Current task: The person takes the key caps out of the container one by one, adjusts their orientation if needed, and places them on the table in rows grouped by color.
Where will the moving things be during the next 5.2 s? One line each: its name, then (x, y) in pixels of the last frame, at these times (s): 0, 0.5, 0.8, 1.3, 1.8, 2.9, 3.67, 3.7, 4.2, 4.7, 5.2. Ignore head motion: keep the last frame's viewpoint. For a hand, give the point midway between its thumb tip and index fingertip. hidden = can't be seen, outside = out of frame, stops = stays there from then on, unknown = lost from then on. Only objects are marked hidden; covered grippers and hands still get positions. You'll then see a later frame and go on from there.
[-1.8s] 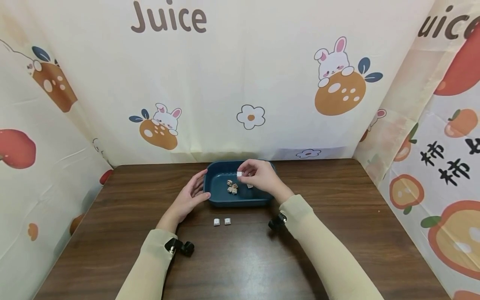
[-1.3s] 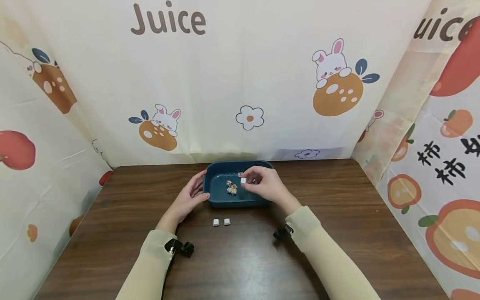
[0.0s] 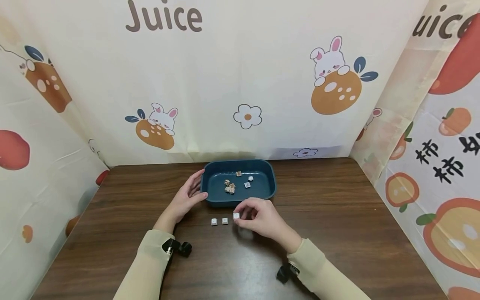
right hand: (235, 219) (234, 222) (234, 222) (234, 221) (234, 222) (234, 222) (237, 220) (237, 220) (240, 221) (245, 191) (244, 182)

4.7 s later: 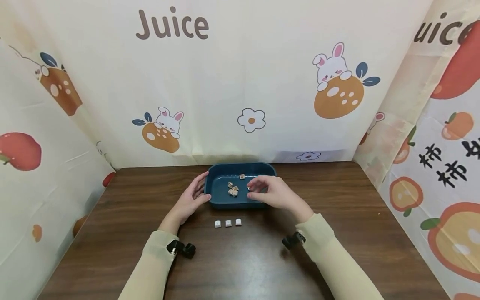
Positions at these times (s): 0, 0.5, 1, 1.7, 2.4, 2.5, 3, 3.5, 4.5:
white keycap: (254, 181) (254, 181) (249, 183) (242, 184) (242, 184) (242, 183) (242, 180) (242, 180) (240, 175)
right hand: (248, 193) (248, 184) (247, 183) (241, 184) (241, 185) (241, 185) (240, 183) (240, 181) (239, 178)

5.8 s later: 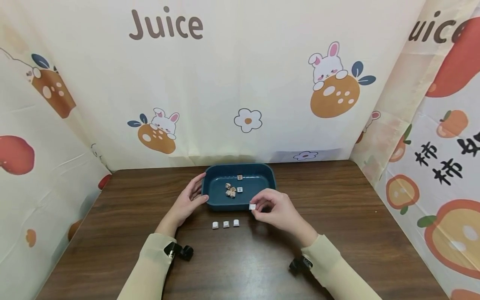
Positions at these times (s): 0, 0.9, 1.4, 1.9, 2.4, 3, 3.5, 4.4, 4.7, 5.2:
white keycap: (253, 207) (248, 221) stops
right hand: (252, 210) (247, 224) (245, 226) (246, 225) (246, 225) (247, 225) (247, 224) (250, 211) (246, 193) (238, 177)

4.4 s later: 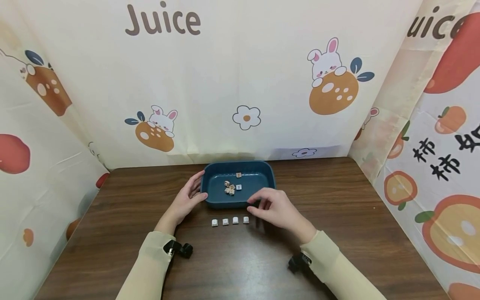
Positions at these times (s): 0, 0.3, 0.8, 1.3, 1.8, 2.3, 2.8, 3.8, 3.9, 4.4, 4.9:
right hand: (249, 208) (245, 191) (237, 175) (235, 183) (235, 188) (235, 187) (233, 184) stops

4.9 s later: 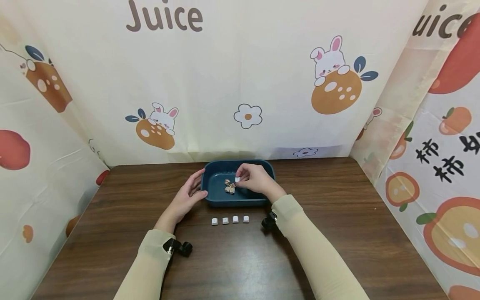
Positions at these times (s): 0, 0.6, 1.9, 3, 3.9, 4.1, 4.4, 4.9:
white keycap: (238, 179) (237, 178) (253, 189) (258, 217) stops
right hand: (236, 182) (235, 181) (252, 191) (257, 222) stops

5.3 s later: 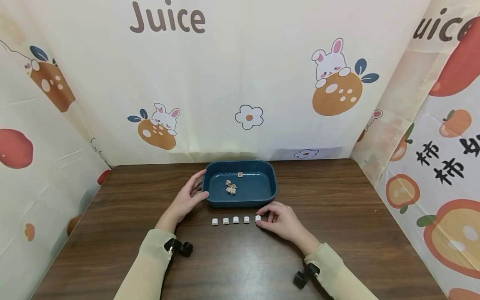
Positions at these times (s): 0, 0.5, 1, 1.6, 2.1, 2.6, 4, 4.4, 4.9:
right hand: (258, 221) (260, 218) (259, 215) (252, 189) (240, 175) (229, 173) (226, 183) stops

